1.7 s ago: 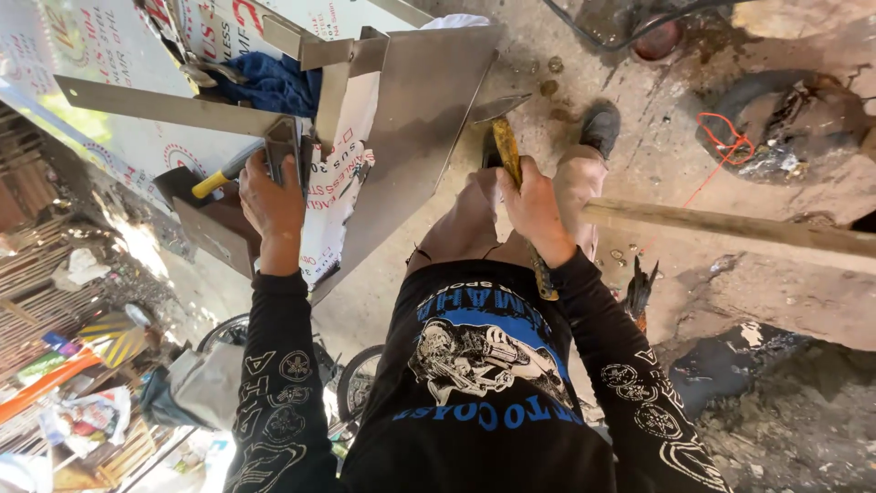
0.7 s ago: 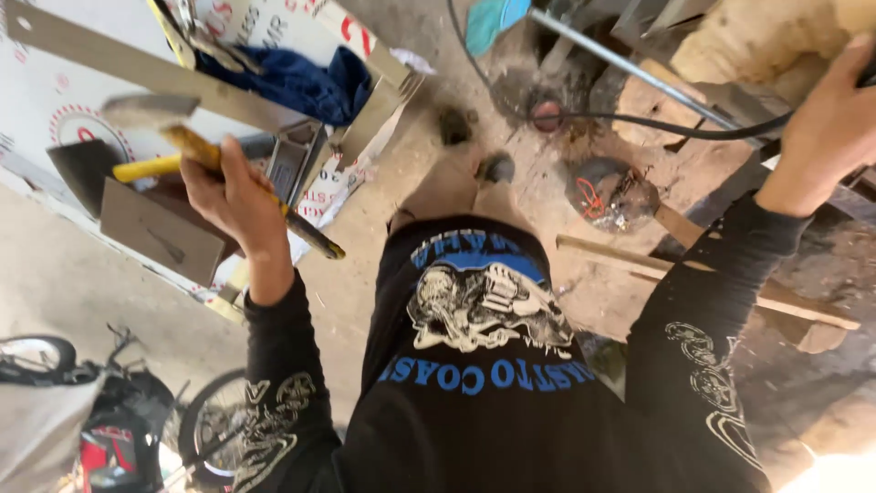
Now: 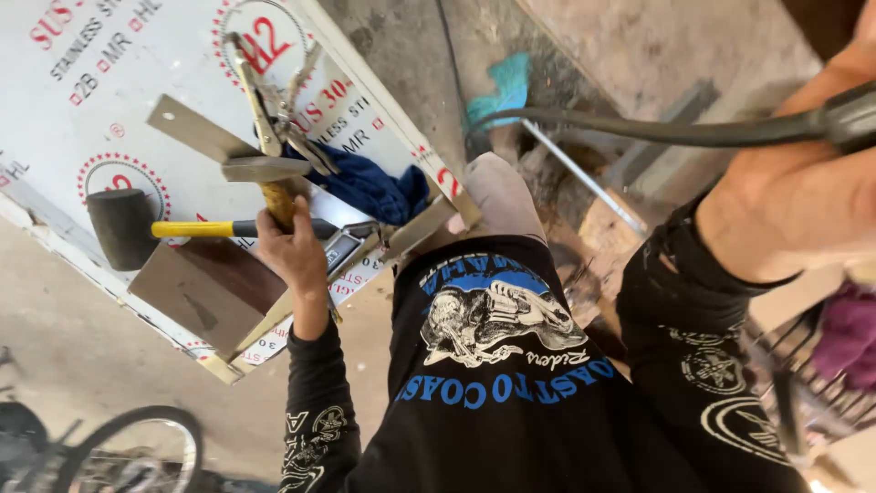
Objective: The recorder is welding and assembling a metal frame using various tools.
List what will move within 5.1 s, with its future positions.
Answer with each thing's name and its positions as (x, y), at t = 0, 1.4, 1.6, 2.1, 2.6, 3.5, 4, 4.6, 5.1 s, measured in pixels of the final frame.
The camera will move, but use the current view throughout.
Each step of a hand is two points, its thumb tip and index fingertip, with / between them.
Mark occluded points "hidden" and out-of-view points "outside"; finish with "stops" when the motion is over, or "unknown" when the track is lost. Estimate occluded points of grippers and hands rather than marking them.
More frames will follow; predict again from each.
yellow-handled metal hammer: (278, 200) (494, 338) (539, 305) (606, 54) (590, 6) (607, 30) (607, 23) (614, 15) (614, 15)
black electrode holder with welding rod: (849, 118) outside (235, 36) outside (391, 33) outside outside outside outside
left hand: (298, 197)/(289, 211) (481, 322)/(495, 325) (524, 293)/(540, 297) (589, 52)/(601, 36) (579, 1)/outside (595, 36)/(614, 36) (596, 29)/(618, 25) (461, 172)/(467, 176) (501, 138)/(504, 142)
right hand: outside/(860, 96) outside (274, 8)/(294, 47) outside (395, 6)/(399, 24) outside outside outside outside

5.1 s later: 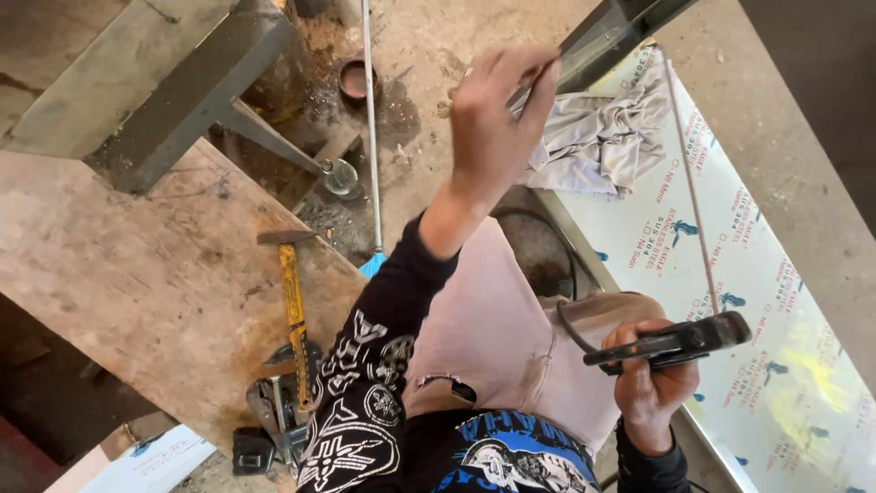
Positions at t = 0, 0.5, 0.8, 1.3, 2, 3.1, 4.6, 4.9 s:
black electrode holder with welding rod: (677, 342) (662, 301) (647, 295) (648, 288) (612, 271) (605, 261) stops
left hand: (553, 68)/(548, 58) (574, 447)/(570, 432) (664, 422)/(646, 416) (666, 462)/(632, 484) (603, 276)/(554, 201) (568, 262)/(529, 211) stops
right hand: (629, 346)/(641, 324) (620, 297)/(632, 278) (608, 302)/(618, 277) (605, 282)/(626, 271) (590, 252)/(611, 256) (580, 240)/(601, 241) (578, 252)/(594, 249) (577, 240)/(589, 247)

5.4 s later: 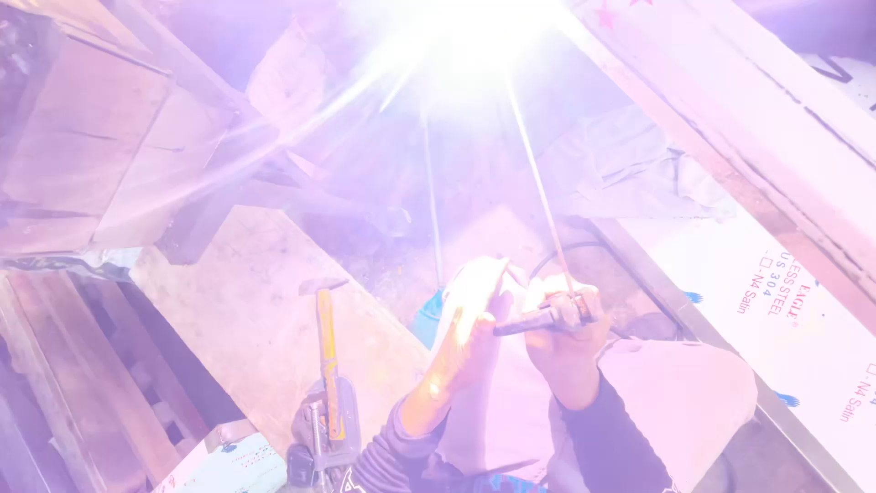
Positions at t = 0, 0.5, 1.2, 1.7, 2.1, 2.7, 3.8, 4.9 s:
left hand: (494, 314)/(498, 266) (501, 343)/(533, 307) (513, 340)/(530, 305) (515, 336)/(532, 305) (513, 337)/(528, 305) (511, 335)/(529, 300) stops
right hand: (529, 296)/(547, 301) (529, 316)/(548, 306) (526, 319)/(551, 298) (529, 310)/(555, 294) (528, 320)/(551, 295) stops

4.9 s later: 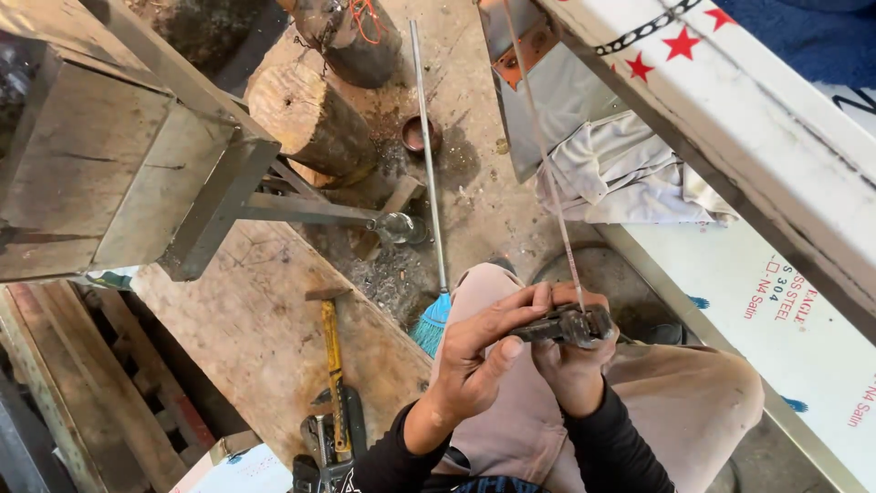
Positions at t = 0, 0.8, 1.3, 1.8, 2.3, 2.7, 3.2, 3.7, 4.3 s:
yellow-handled metal hammer: (331, 342) (331, 342) (331, 342) (331, 342) (331, 342) (331, 342) (309, 342) (322, 350) (322, 350)
black electrode holder with welding rod: (569, 326) (578, 342) (593, 334) (588, 328) (598, 322) (595, 389) (639, 371) (532, 377) outside
left hand: (518, 342)/(535, 307) (521, 357)/(540, 319) (518, 350)/(543, 316) (513, 342)/(539, 309) (516, 338)/(541, 304) (491, 402)/(504, 364) (366, 395)/(355, 394) (474, 354)/(464, 339) (382, 269)/(376, 249)
right hand: (530, 327)/(559, 298) (540, 337)/(569, 313) (557, 307)/(568, 307) (549, 302)/(563, 298) (563, 314)/(585, 306) (546, 368)/(578, 350) (575, 351)/(598, 342) (510, 355)/(523, 346) outside

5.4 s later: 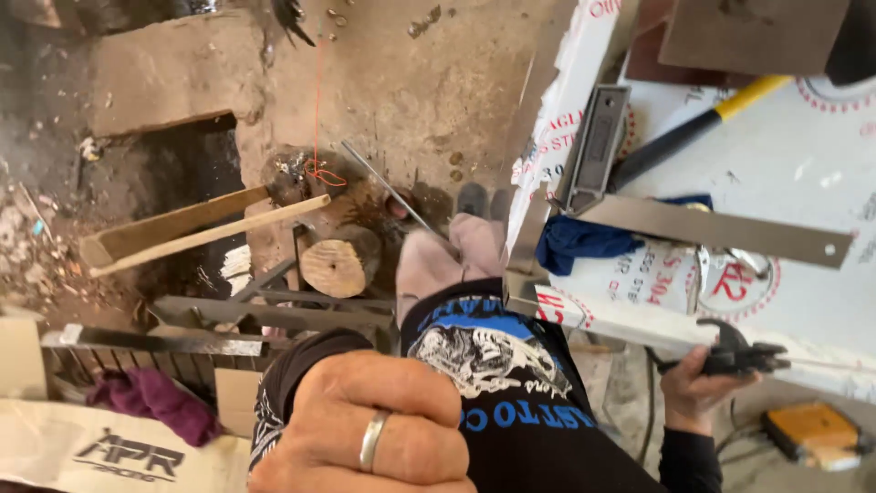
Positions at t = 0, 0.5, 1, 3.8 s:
black electrode holder with welding rod: (736, 356) (712, 378) stops
left hand: outside (602, 206)/(545, 250) (772, 223)/(706, 255) (761, 226)/(752, 210)
right hand: (697, 347)/(745, 353) (675, 362)/(710, 388) (579, 352)/(581, 346) (433, 197)/(423, 190)

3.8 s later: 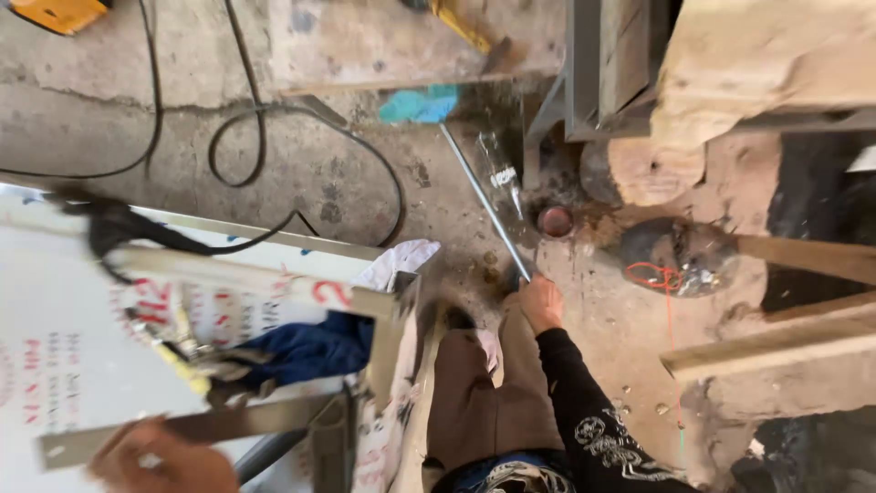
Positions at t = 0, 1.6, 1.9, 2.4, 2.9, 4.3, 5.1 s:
steel try square: (267, 418) (267, 418) (267, 418) (267, 418) (267, 418) (238, 376) (360, 338)
thin loose welding rod: hidden hidden hidden (340, 174) (520, 310) outside hidden
left hand: (153, 439)/(172, 437) outside outside outside outside (316, 421)/(300, 430) (394, 348)/(374, 336)
right hand: (522, 280)/(535, 285) outside outside (373, 207)/(376, 189) (469, 247)/(477, 260) (412, 472)/(414, 447) (552, 384)/(555, 363)

